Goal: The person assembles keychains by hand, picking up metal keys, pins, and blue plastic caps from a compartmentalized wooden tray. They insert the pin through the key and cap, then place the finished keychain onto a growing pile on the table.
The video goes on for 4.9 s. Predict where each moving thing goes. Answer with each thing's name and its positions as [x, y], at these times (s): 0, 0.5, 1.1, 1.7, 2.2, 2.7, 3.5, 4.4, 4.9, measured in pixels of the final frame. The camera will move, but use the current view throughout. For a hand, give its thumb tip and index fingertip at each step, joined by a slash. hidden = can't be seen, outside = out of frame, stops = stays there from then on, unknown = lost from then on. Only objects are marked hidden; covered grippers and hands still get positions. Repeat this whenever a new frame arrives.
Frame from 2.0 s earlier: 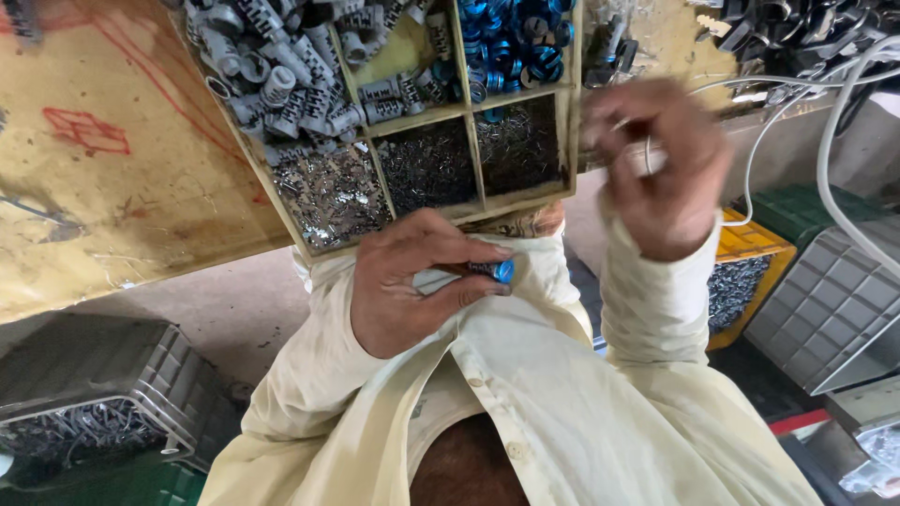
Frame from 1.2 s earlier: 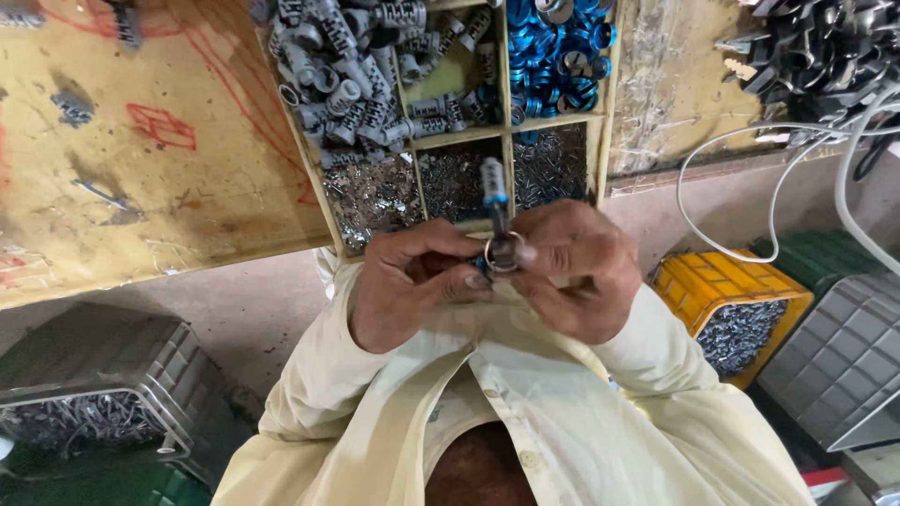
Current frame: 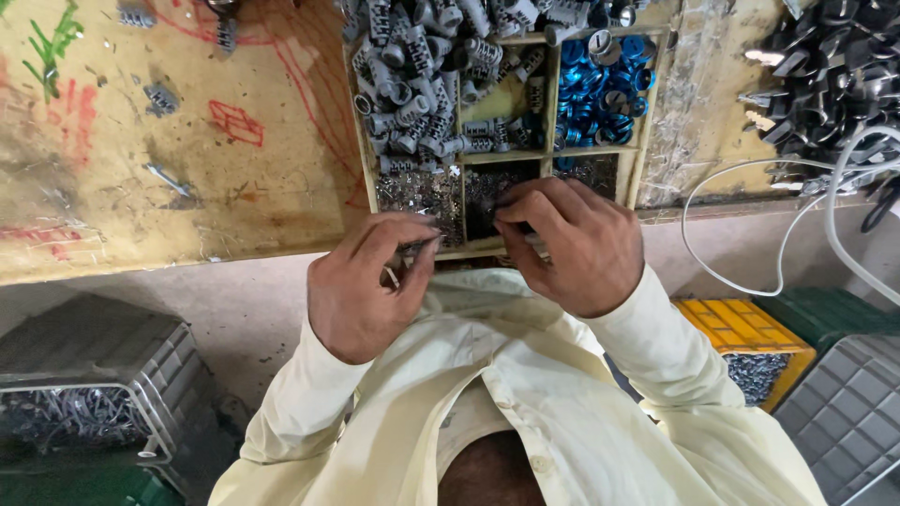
small metal plate: [440, 233] [447, 238] [474, 232] [511, 247] [511, 249] [510, 253] [478, 277] [502, 266] [526, 240]
left hand: [432, 250]/[424, 233] [437, 246]/[435, 232] [446, 251]/[456, 236] [493, 256]/[503, 239] [493, 262]/[498, 243] [493, 259]/[499, 243] [470, 292]/[472, 276] [495, 289]/[499, 262] [505, 248]/[531, 228]
right hand: [508, 224]/[518, 216] [502, 232]/[498, 220] [512, 246]/[519, 230] [536, 250]/[533, 243] [530, 252]/[527, 244] [531, 252]/[526, 252] [556, 231]/[556, 218] [576, 227]/[589, 214] [542, 243]/[563, 219]

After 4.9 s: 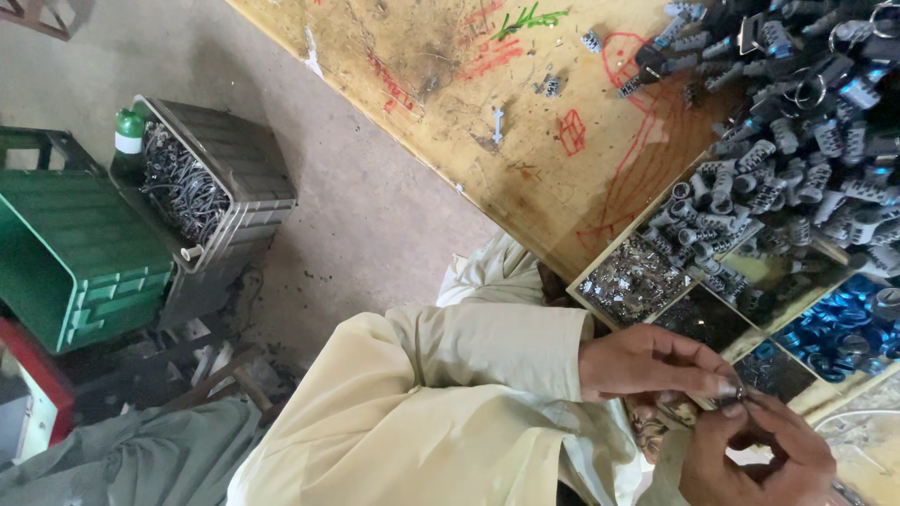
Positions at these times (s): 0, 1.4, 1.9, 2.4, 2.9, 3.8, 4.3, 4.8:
small metal plate: [730, 396] [696, 405] [686, 356] [680, 330] [713, 386] hidden hidden hidden
grey lock cylinder: hidden hidden hidden hidden [729, 390] [717, 364] [710, 380] [725, 400]
left hand: [714, 386]/[734, 390] [686, 408]/[697, 405] [681, 357]/[690, 355] [668, 331]/[674, 326] [693, 381]/[706, 371] [689, 371]/[706, 351] [689, 378]/[720, 368] [699, 410]/[730, 396]
right hand: [726, 408]/[766, 409] [708, 412]/[716, 409] [697, 390]/[713, 374] [807, 302]/[843, 289] [716, 400]/[751, 386] [723, 381]/[763, 378] [713, 402]/[754, 403] [885, 390]/outside

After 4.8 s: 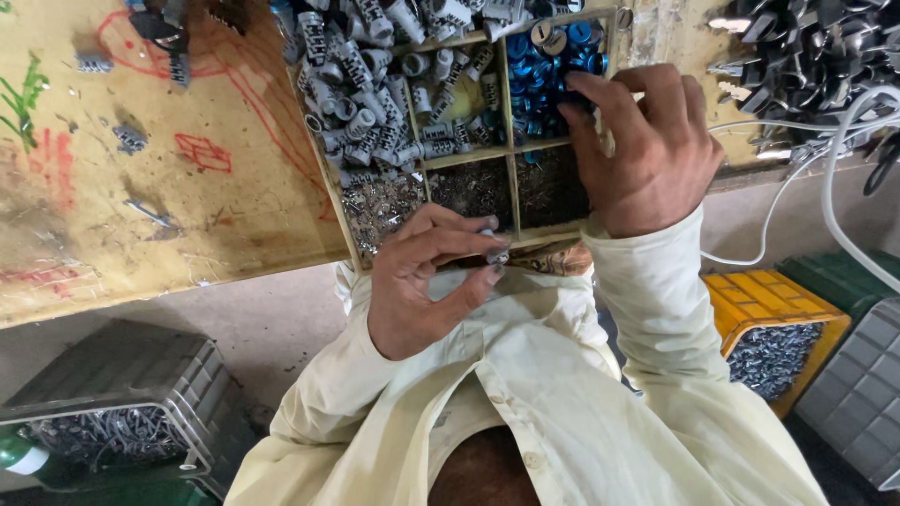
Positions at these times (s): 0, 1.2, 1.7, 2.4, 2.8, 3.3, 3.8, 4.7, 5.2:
grey lock cylinder: [496, 253] [503, 330] [484, 265] [463, 255] [471, 365] hidden hidden hidden hidden
blue cap: hidden [509, 332] [492, 267] [476, 255] hidden hidden hidden hidden hidden
small metal plate: hidden hidden hidden hidden hidden hidden [404, 222] [410, 254] [426, 271]
left hand: [490, 280]/[494, 248] [496, 347]/[504, 306] [488, 284]/[488, 252] [470, 277]/[473, 250] [459, 370]/[473, 304] [410, 234]/[400, 208] [402, 241]/[392, 219] [399, 260]/[396, 240] [422, 275]/[424, 259]
right hand: [576, 114]/[582, 95] [520, 327]/[518, 302] [724, 92]/[749, 64] [547, 266]/[548, 253] [514, 369]/[491, 358] [510, 207]/[506, 184] [486, 220]/[482, 197] [468, 230]/[468, 210] [475, 238]/[474, 219]

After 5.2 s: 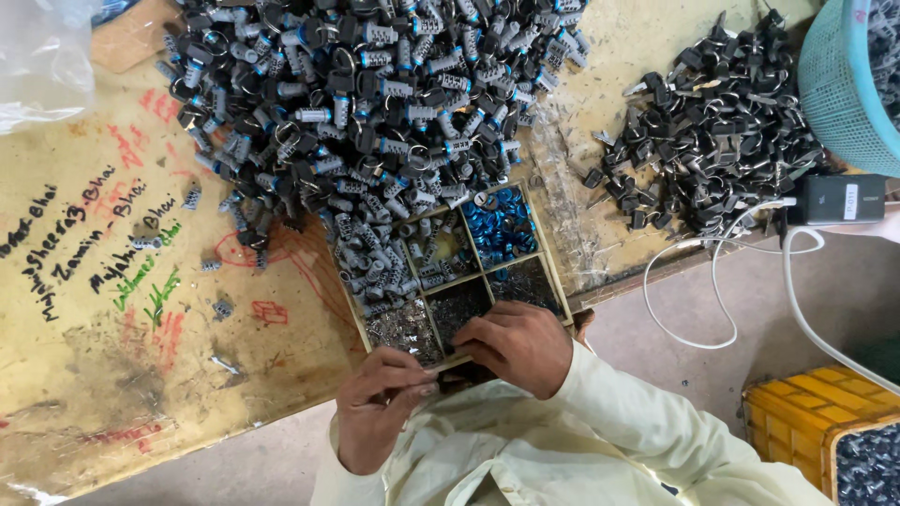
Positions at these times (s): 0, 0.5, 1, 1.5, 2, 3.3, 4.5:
small metal plate: [433, 381] [428, 362] [461, 365] [464, 366] [467, 371] [482, 359] [475, 358]
left hand: [432, 385]/[430, 371] [425, 371]/[421, 357] [452, 373]/[455, 363] [457, 378]/[458, 364] [460, 386]/[458, 374] [472, 373]/[474, 363] [468, 368]/[464, 357]
right hand: [467, 354]/[465, 341] [466, 362]/[465, 348] [477, 371]/[476, 365] [477, 372]/[476, 367] [477, 380]/[484, 362] [498, 367]/[500, 357] [489, 359]/[490, 344]

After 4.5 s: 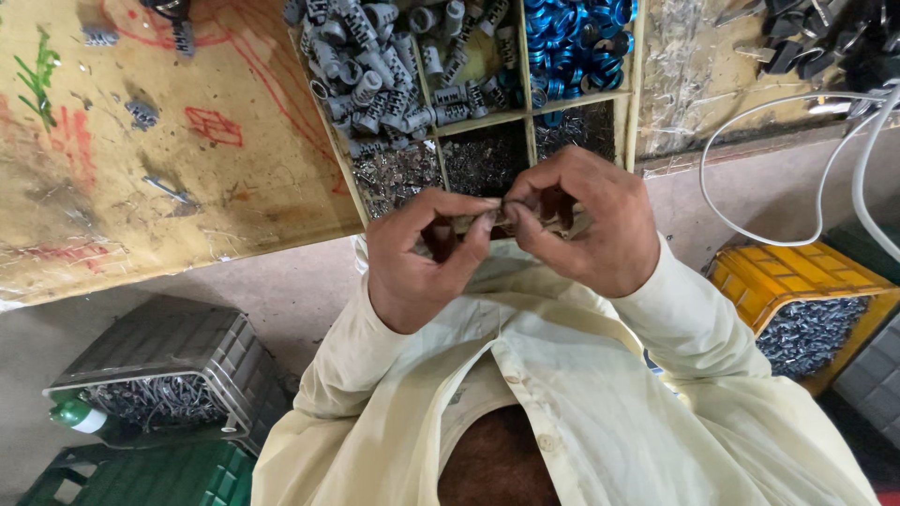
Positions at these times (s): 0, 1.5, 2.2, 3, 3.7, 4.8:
small metal plate: [499, 212] [524, 211] [438, 229] [480, 231] hidden hidden
grey lock cylinder: hidden hidden hidden [503, 230] [478, 221] [464, 225]
left hand: [486, 224]/[482, 207] [508, 218]/[530, 211] [432, 244]/[433, 228] [471, 247]/[459, 227] [472, 244]/[453, 230] [461, 243]/[465, 212]
right hand: [518, 215]/[525, 194] [531, 226]/[556, 216] [475, 121]/[469, 100] [516, 227]/[514, 207] [511, 225]/[493, 211] [546, 132]/[553, 125]

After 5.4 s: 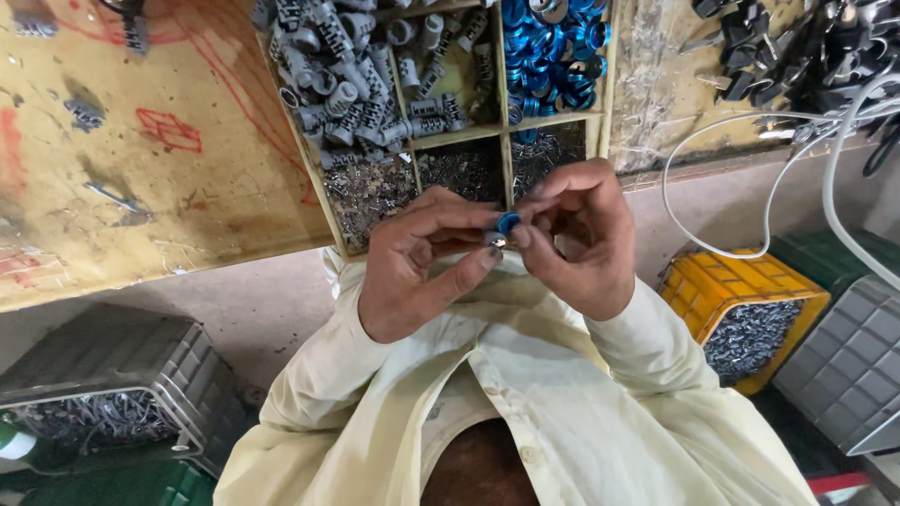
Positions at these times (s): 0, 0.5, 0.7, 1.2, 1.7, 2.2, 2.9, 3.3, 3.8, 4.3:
grey lock cylinder: [494, 239] [482, 256] [506, 344] [490, 257] [481, 258] [461, 267] [629, 68] stops
blue cap: [508, 222] [485, 257] [507, 348] [497, 260] [488, 260] [464, 269] [630, 85] stops
black-headed keys on ring: hidden hidden hidden hidden [530, 242] [500, 245] [642, 103] stops
small metal plate: hidden hidden hidden hidden hidden hidden hidden [402, 235] [417, 281] [479, 237]
left hand: [489, 261]/[501, 220] [487, 270]/[495, 252] [494, 355]/[502, 324] [498, 272]/[503, 242] [489, 274]/[496, 242] [465, 291]/[468, 262] [402, 231]/[395, 218] [396, 243]/[387, 227] [415, 276]/[427, 260] [462, 245]/[472, 224]
right hand: [519, 238]/[539, 202] [516, 261]/[518, 248] [522, 340]/[518, 316] [730, 18]/outside [564, 242]/[578, 233] [526, 272]/[503, 277] [569, 151]/[574, 139] [481, 212]/[484, 197] [480, 222]/[483, 210] [506, 241]/[504, 233]

